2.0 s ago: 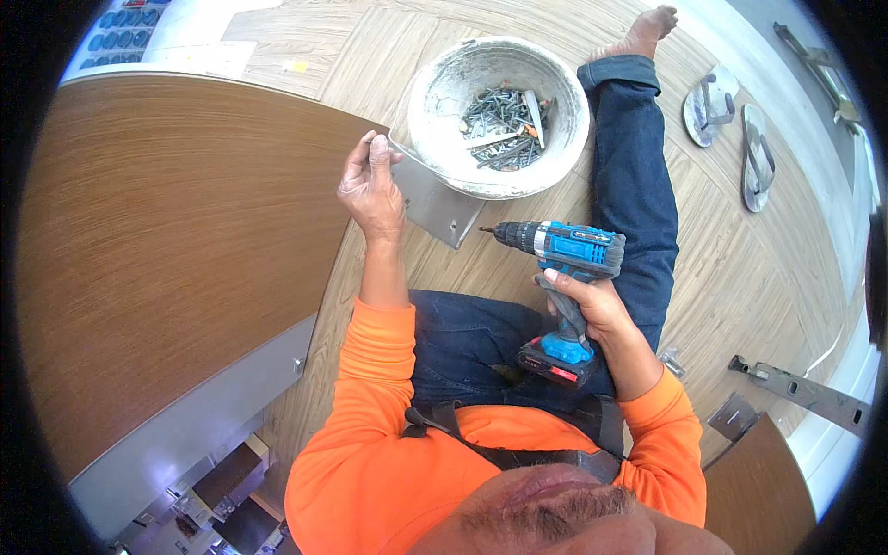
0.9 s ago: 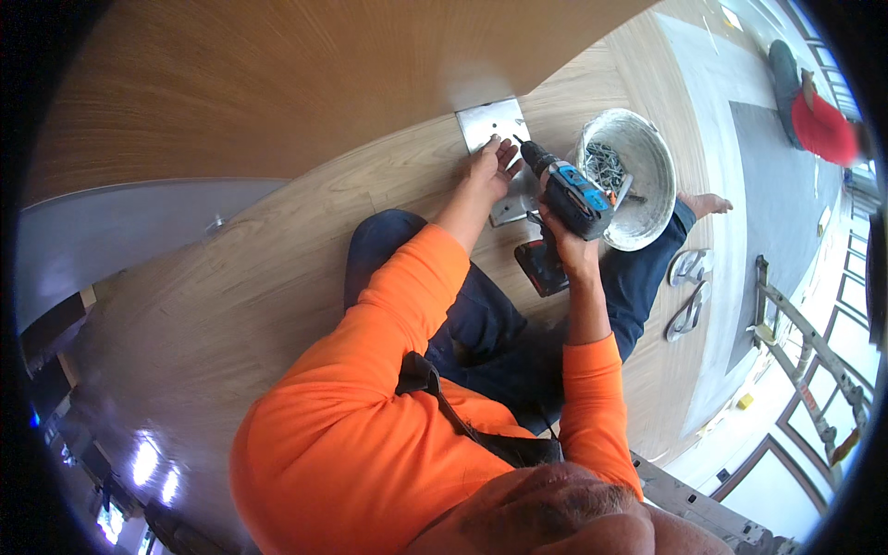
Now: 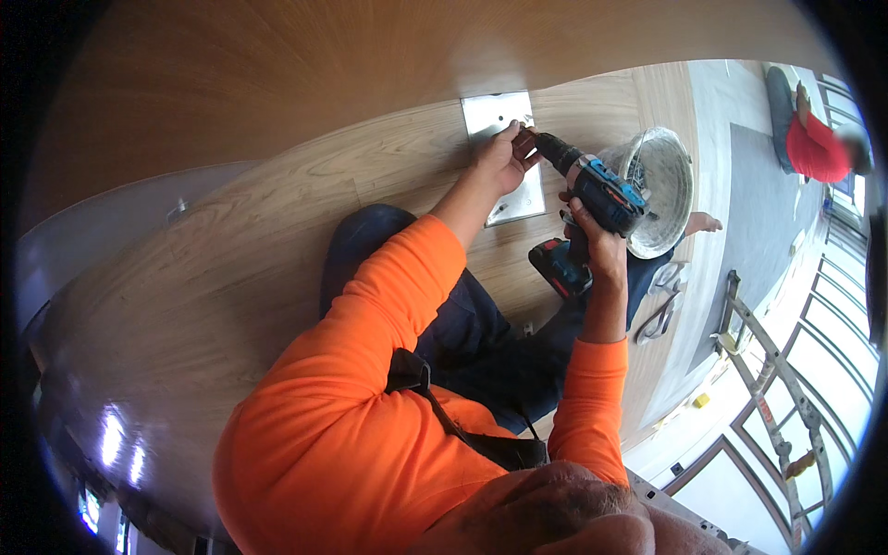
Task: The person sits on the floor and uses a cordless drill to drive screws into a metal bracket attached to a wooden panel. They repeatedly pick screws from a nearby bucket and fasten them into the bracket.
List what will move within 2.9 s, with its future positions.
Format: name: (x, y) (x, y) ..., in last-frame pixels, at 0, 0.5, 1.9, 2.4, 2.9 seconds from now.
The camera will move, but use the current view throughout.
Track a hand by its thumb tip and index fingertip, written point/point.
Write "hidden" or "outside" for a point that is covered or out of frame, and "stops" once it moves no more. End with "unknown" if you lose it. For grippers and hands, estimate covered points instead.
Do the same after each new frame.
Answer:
blue and black cordless drill: (598, 196) (597, 181) (593, 176) (587, 154) (577, 125)
right hand: (573, 202)/(575, 187) (570, 187)/(574, 180) (564, 183)/(572, 172) (560, 167)/(570, 151) (557, 145)/(563, 125)

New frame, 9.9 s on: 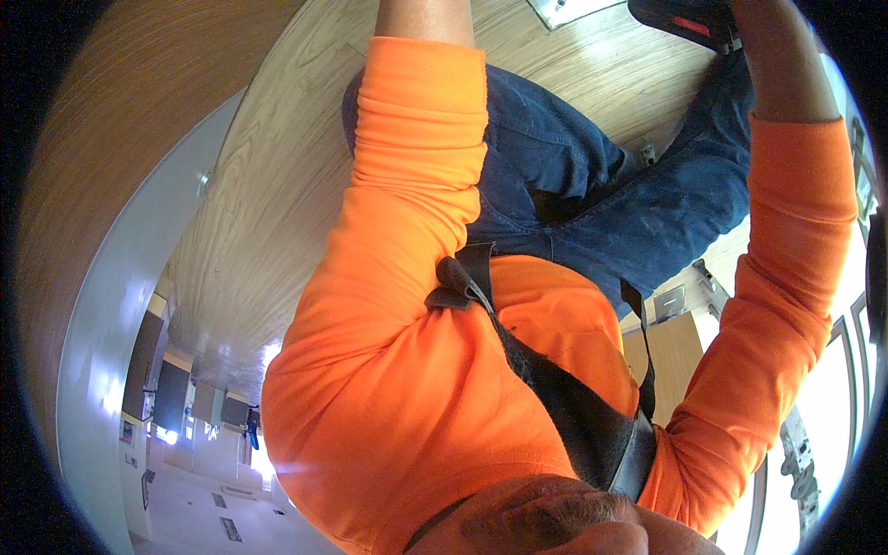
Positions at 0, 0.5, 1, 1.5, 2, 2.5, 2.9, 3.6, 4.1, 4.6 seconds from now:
blue and black cordless drill: (683, 19) (682, 14) outside outside (673, 0) outside hidden (711, 109) (655, 69) (666, 73)
right hand: outside outside outside outside outside outside outside (696, 106)/(677, 84) (640, 63)/(617, 65) (650, 63)/(630, 65)

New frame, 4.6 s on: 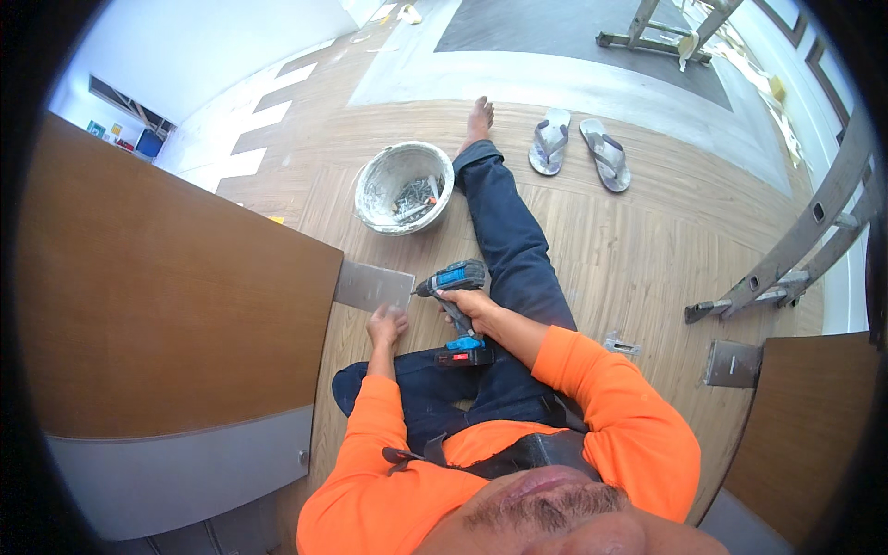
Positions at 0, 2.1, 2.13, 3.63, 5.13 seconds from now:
left hand: (391, 306)/(386, 302) (431, 314)/(425, 306) stops
right hand: (437, 292)/(439, 301) (455, 281)/(452, 289) stops

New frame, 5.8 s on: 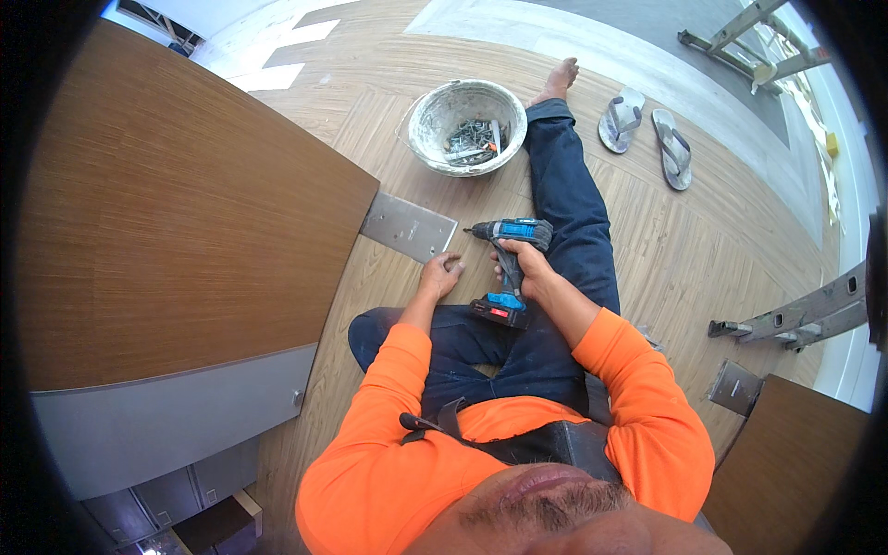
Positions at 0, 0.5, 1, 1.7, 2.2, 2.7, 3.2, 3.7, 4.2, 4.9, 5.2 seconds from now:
left hand: (463, 266)/(457, 257) (464, 265)/(458, 256) (458, 256)/(450, 247) (351, 520)/(87, 96) unknown

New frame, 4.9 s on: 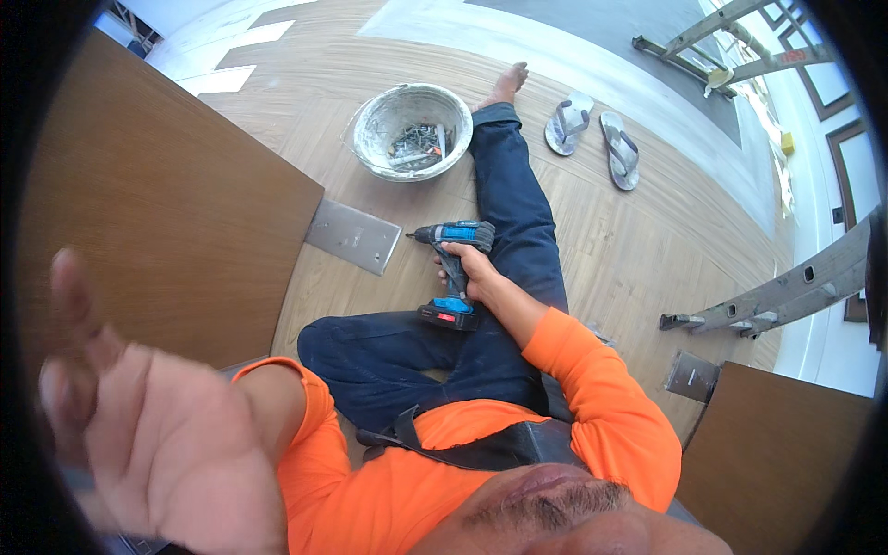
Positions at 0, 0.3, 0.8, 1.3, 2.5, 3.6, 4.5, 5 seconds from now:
blue and black cordless drill: (454, 239) (457, 239) (459, 235) (454, 237) (457, 241) (453, 236) (438, 251) (439, 252)
right hand: (442, 244)/(438, 252) (447, 242)/(443, 249) (450, 242)/(445, 248) (443, 243)/(437, 253) (446, 247)/(442, 252) (433, 246)/(436, 251) (423, 273)/(425, 261) (425, 274)/(425, 262)

